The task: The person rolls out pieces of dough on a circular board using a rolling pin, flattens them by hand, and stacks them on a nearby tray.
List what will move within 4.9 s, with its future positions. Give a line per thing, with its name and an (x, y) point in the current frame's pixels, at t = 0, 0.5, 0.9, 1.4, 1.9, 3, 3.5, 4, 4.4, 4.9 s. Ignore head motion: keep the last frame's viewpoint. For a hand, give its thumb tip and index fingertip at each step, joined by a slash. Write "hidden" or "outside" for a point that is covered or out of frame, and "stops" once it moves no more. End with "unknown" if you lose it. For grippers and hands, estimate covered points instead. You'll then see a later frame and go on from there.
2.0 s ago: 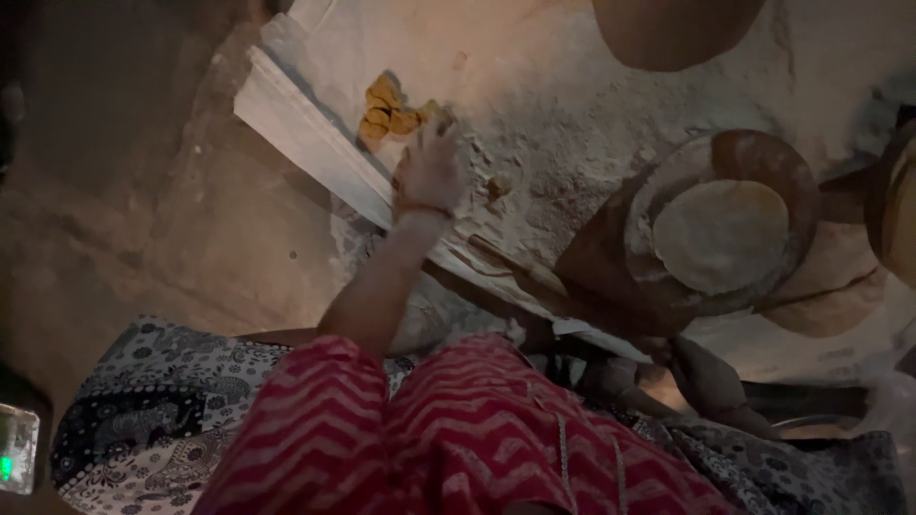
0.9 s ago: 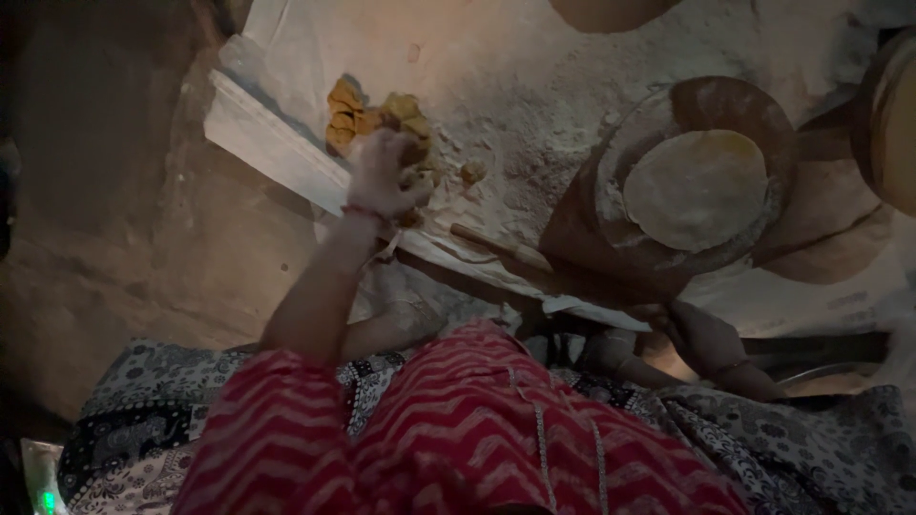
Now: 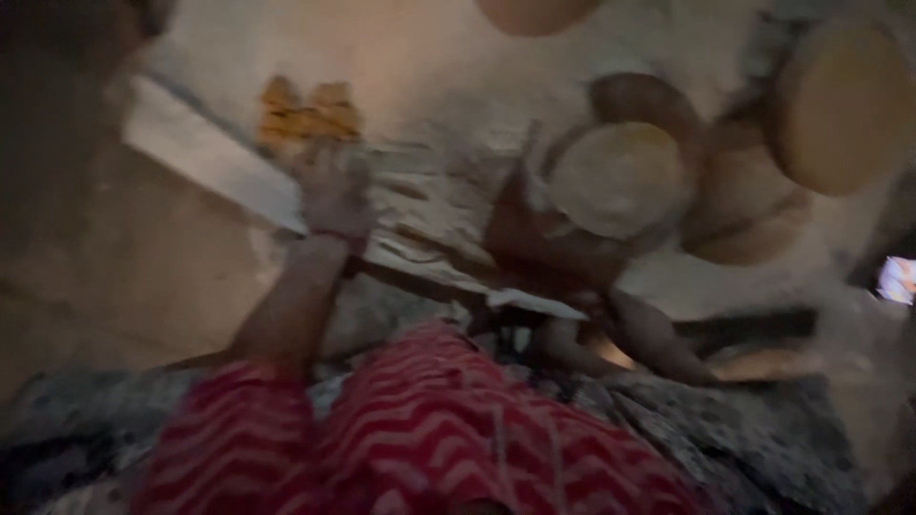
wooden rolling pin: (494, 275) (534, 298) (563, 240) (599, 187) (587, 186) (614, 144) (566, 224) (596, 215) (623, 174) (629, 155)
flat round dough sheet: (617, 179) (618, 149) (632, 174) (668, 127) (668, 127) (668, 127) (635, 151) (638, 162) stops
left hand: (361, 168)/(348, 141) (623, 228)/(654, 170) (564, 222)/(589, 178) (542, 138)/(569, 82) (524, 135)/(539, 72) (554, 68)/outside (575, 201)/(600, 166) (552, 178)/(563, 116) (547, 105)/(558, 47) (543, 87)/(560, 31)
right hand: (590, 308)/(596, 292) (599, 315)/(603, 299) (649, 286)/(654, 274) (688, 233)/(694, 208) (666, 232)/(688, 186) (705, 173)/(736, 126) (650, 283)/(653, 261) (670, 263)/(687, 232) (711, 213)/(736, 167) (703, 195)/(728, 152)

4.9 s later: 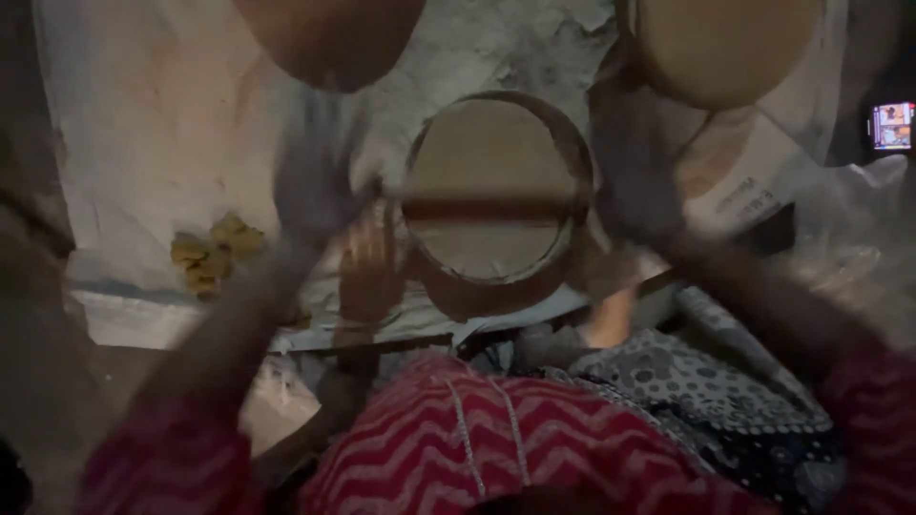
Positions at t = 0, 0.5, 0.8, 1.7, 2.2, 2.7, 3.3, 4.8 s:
wooden rolling pin: (487, 190) (471, 298) (477, 248) (477, 299) (467, 163) (471, 278) (470, 281) (483, 288)
flat round dough sheet: (487, 187) (476, 187) (479, 210) (487, 187) (484, 201) (484, 201) (484, 197) (496, 201)
left hand: (369, 171)/(352, 117) (517, 225)/(529, 168) (404, 230)/(380, 175) (520, 241)/(540, 186) (352, 115)/(324, 54) (381, 293)/(379, 239) (475, 263)/(495, 212) (473, 199)/(470, 176)
right hand: (587, 187)/(588, 137) (567, 291)/(560, 276) (582, 256)/(581, 218) (571, 300)/(570, 285) (579, 138)/(592, 71) (578, 272)/(572, 244) (577, 311)/(568, 292) (556, 228)/(534, 218)

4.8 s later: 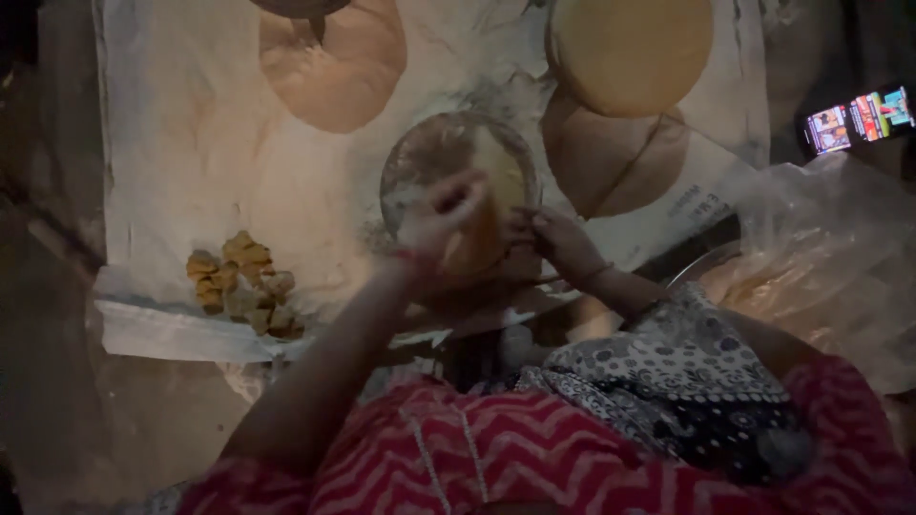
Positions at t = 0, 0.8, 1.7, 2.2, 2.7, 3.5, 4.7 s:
flat round dough sheet: (479, 197) (586, 117) (733, 12) (636, 1) (701, 38) stops
yellow dough piece: hidden hidden hidden hidden hidden (295, 239) (444, 208)
left hand: (457, 192)/(456, 175) (473, 178)/(460, 146) (462, 197)/(456, 145) (457, 196)/(449, 143) (398, 200)/(384, 165) (267, 237)/(264, 230) (414, 182)/(456, 140)
right hand: (537, 223)/(518, 217) (556, 124)/(557, 79) (644, 21)/outside (541, 99)/(538, 36) (474, 245)/(445, 167) (461, 247)/(437, 165) (398, 271)/(376, 199)

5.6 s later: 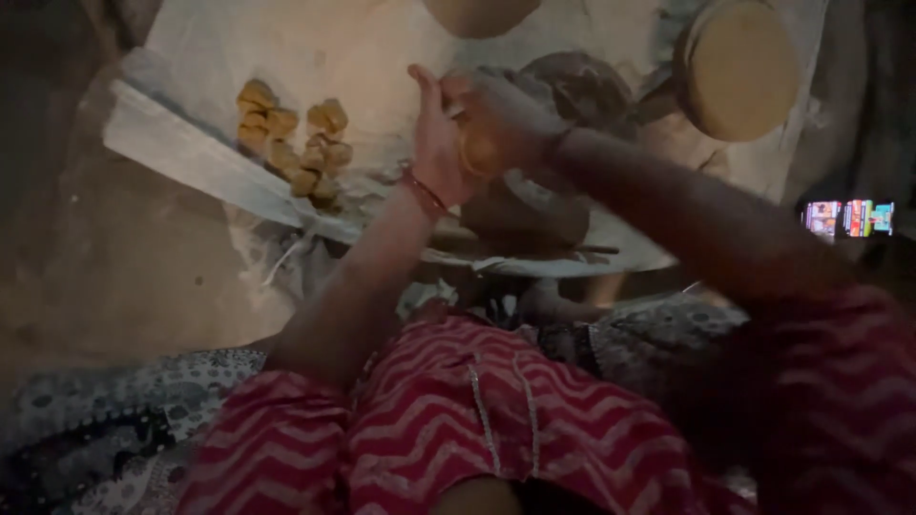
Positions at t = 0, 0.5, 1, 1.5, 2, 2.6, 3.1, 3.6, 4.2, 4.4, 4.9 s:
wooden rolling pin: (515, 242) (515, 242) (518, 192) (511, 258) (553, 242) (590, 154) (589, 165) (600, 158) (580, 180) (610, 91) (580, 190)
yellow dough piece: (479, 149) (439, 123) (477, 69) (452, 141) (563, 157) (573, 156) stops
left hand: (417, 75)/(483, 93) (414, 121)/(391, 98) (499, 80)/(505, 47) (477, 143)/(464, 117) (584, 228)/(610, 182) (484, 163)/(495, 92) (482, 172)/(492, 109) (488, 159)/(496, 97) (468, 159)/(474, 98) (509, 30)/outside (547, 148)/(548, 105)
right hand: (473, 132)/(458, 96) (647, 222)/(629, 219) (615, 256)/(607, 240) (559, 290)/(560, 276) (581, 285)/(584, 270) (626, 213)/(643, 164) (625, 236)/(641, 179) (625, 230)/(648, 170) (619, 239)/(630, 178) (647, 155)/(674, 104) (613, 256)/(616, 243)

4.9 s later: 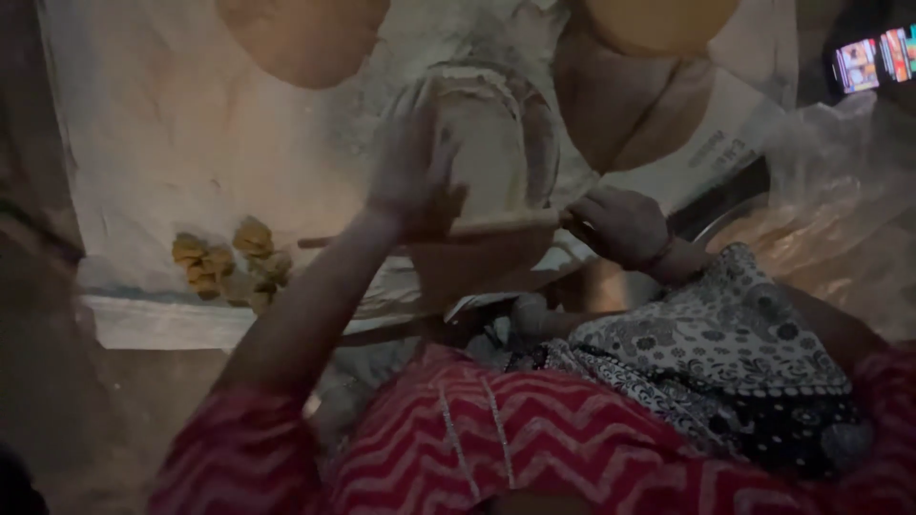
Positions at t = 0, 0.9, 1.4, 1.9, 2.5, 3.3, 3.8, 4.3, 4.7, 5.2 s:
wooden rolling pin: (465, 229) (458, 309) (464, 289) (456, 154) (455, 119) (458, 276) (467, 262) (457, 117) (470, 105) (471, 243)
yellow dough piece: (469, 154) (476, 204) (451, 132) (453, 177) (453, 177) (435, 129) (462, 183) (461, 160) (461, 160) (458, 152)
left hand: (446, 149)/(425, 101) (445, 235)/(453, 201) (490, 167)/(502, 107) (354, 101)/(325, 21) (345, 37)/outside (458, 182)/(484, 122) (474, 205)/(452, 143) (350, 71)/(333, 8) (369, 58)/outside (480, 218)/(513, 162)
right hand: (570, 230)/(569, 213) (549, 291)/(538, 272) (556, 273)/(548, 261) (564, 149)/(578, 83) (560, 123)/(580, 46) (555, 270)/(534, 236) (555, 256)/(541, 230) (579, 105)/(587, 46) (572, 110)/(582, 35) (564, 242)/(557, 227)

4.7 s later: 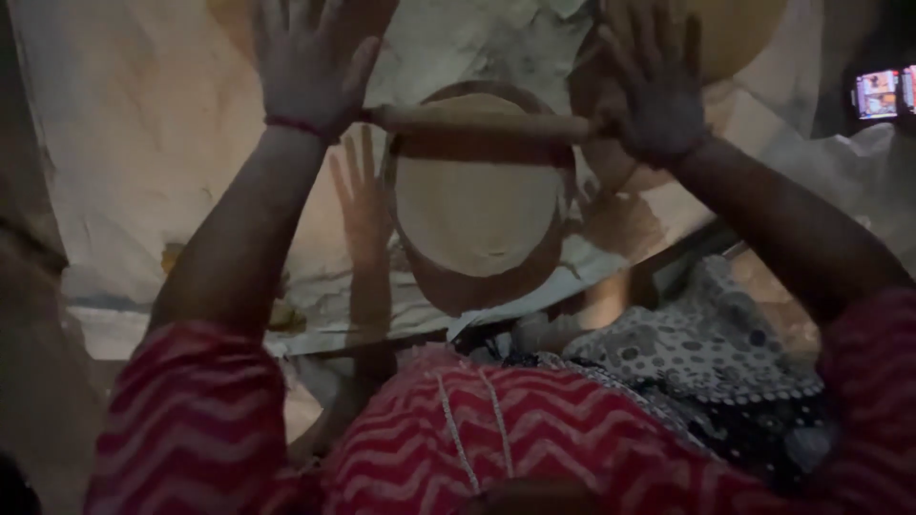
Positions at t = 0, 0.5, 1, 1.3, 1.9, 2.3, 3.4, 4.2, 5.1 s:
wooden rolling pin: (484, 123) (481, 262) (482, 200) (480, 145) (481, 133) (481, 270) (468, 279) (470, 275) (498, 337)
yellow dough piece: (478, 186) (472, 184) (494, 198) (494, 198) (494, 198) (475, 184) (490, 179) (479, 165) (442, 182)
left hand: (378, 74)/outside (491, 242)/(528, 184) (380, 182)/(346, 108) (338, 91)/(299, 21) (374, 54)/outside (477, 258)/(520, 211) (382, 308)/(381, 260) (424, 217)/(393, 156) (464, 158)/(452, 118)
right hand: (592, 129)/(607, 50) (578, 267)/(572, 251) (583, 170)/(598, 108) (607, 121)/(616, 46) (606, 127)/(611, 113) (574, 305)/(560, 272) (588, 284)/(568, 259) (580, 299)/(568, 273) (498, 206)/(474, 162)

